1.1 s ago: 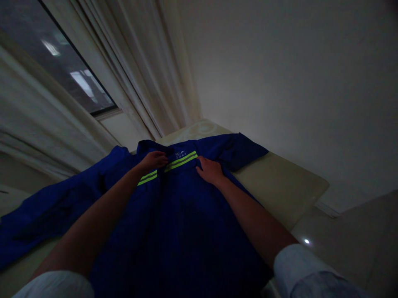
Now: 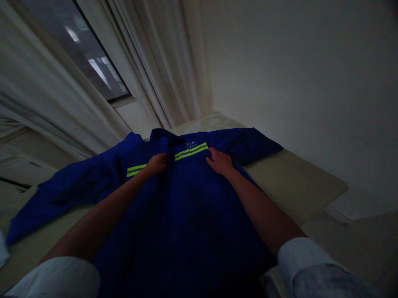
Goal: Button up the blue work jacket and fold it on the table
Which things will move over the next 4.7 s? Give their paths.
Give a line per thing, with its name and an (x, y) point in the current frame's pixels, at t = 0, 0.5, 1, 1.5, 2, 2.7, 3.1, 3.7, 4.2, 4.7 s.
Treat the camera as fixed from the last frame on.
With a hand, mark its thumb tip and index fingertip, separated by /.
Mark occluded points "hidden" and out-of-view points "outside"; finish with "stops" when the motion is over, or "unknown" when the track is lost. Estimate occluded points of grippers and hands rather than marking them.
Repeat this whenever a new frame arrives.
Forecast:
left hand: (164, 163)/(168, 163) (166, 167)/(169, 166) (167, 169)/(169, 168) (168, 169)/(168, 168) (168, 169)/(169, 169) (165, 166)/(168, 168) (165, 166)/(167, 167) (163, 168)/(166, 167) (164, 169)/(168, 167) (163, 172)/(167, 170)

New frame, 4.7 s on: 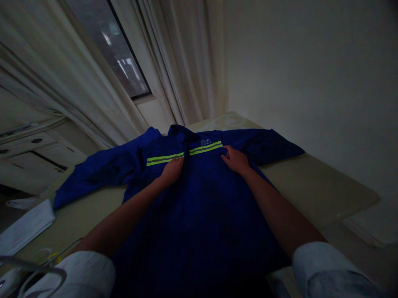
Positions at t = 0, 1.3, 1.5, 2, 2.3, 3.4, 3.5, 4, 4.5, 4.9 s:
left hand: (178, 165)/(182, 164) (184, 169)/(187, 169) (183, 165)/(188, 165) (183, 171)/(190, 162) (182, 171)/(190, 160) (183, 170)/(190, 163) (183, 170)/(190, 162) (185, 168)/(190, 163) (190, 172)/(190, 162) (188, 175)/(190, 169)
right hand: (222, 156)/(223, 148) (204, 163)/(202, 154) (180, 204)/(174, 190) (187, 175)/(184, 165) (188, 173)/(184, 165) (187, 170)/(181, 165) (187, 170)/(181, 165) (188, 174)/(183, 171) (193, 197)/(188, 194) (203, 248)/(200, 251)

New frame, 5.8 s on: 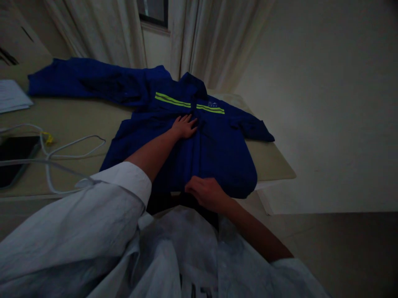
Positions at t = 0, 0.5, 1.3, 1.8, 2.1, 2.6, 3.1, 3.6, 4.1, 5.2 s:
blue work jacket with yellow stripes: (192, 132) (193, 131) (194, 133) (194, 133) (194, 134) (193, 134) (194, 134) (193, 135) (190, 136) (192, 119)
left hand: (197, 127)/(196, 119) (196, 150)/(199, 148) (180, 188)/(193, 183) (182, 189)/(195, 181) (184, 189)/(196, 182) (183, 184)/(194, 178) (190, 190)/(192, 189) (189, 199)/(192, 203) (192, 131)/(190, 122) (187, 108)/(189, 105)
right hand: (191, 188)/(188, 190) (190, 194)/(191, 184) (199, 194)/(193, 193) (202, 196)/(195, 194) (201, 194)/(196, 194) (201, 196)/(197, 198) (198, 195)/(196, 198) (196, 198)/(193, 201) (208, 144)/(215, 131) (205, 127)/(201, 116)

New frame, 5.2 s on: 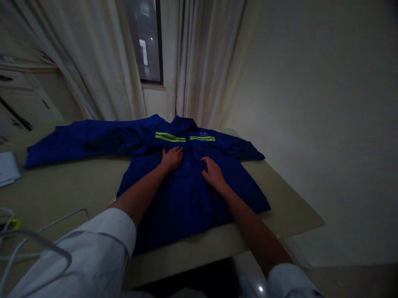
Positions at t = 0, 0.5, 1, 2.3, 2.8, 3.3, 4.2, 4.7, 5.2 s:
blue work jacket with yellow stripes: (189, 164) (191, 167) hidden hidden (188, 165) (191, 165) (191, 174) (190, 175) (191, 177)
left hand: (183, 154)/(184, 149) (193, 210)/(195, 195) unknown
right hand: (203, 172)/(198, 161) (204, 216)/(203, 214) (206, 215)/(204, 212) (210, 214)/(208, 198) (246, 151)/(246, 151) (243, 164)/(243, 156) (212, 230)/(211, 215) (216, 210)/(212, 210) (214, 218)/(208, 215)

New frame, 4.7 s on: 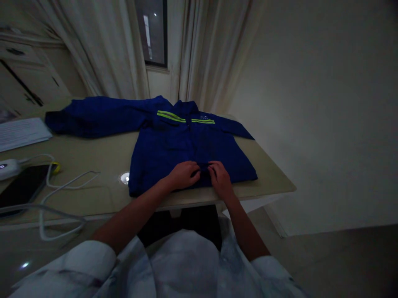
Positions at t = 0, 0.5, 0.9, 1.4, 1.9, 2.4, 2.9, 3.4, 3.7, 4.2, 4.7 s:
right hand: (209, 169)/(206, 170) (207, 175)/(203, 173) stops

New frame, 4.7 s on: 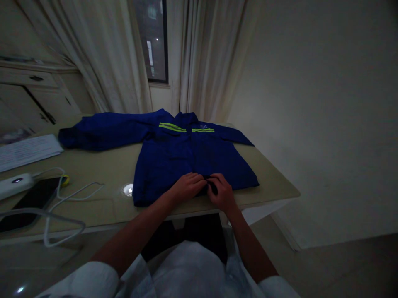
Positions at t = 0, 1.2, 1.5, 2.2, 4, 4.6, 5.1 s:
blue work jacket with yellow stripes: (191, 153) (190, 154) (190, 155) (189, 154) (197, 158) (192, 161) (188, 160)
left hand: (204, 185)/(205, 185) (208, 197)/(206, 199) (208, 202)/(208, 202) (211, 198)/(211, 201) (205, 207)/(207, 200) (186, 123)/(182, 117) (187, 120)/(185, 118)
right hand: (210, 184)/(207, 181) (211, 189)/(210, 190) (210, 196)/(206, 193) (212, 187)/(212, 189) (196, 136)/(197, 136) (199, 132)/(198, 131) (193, 131)/(193, 131)

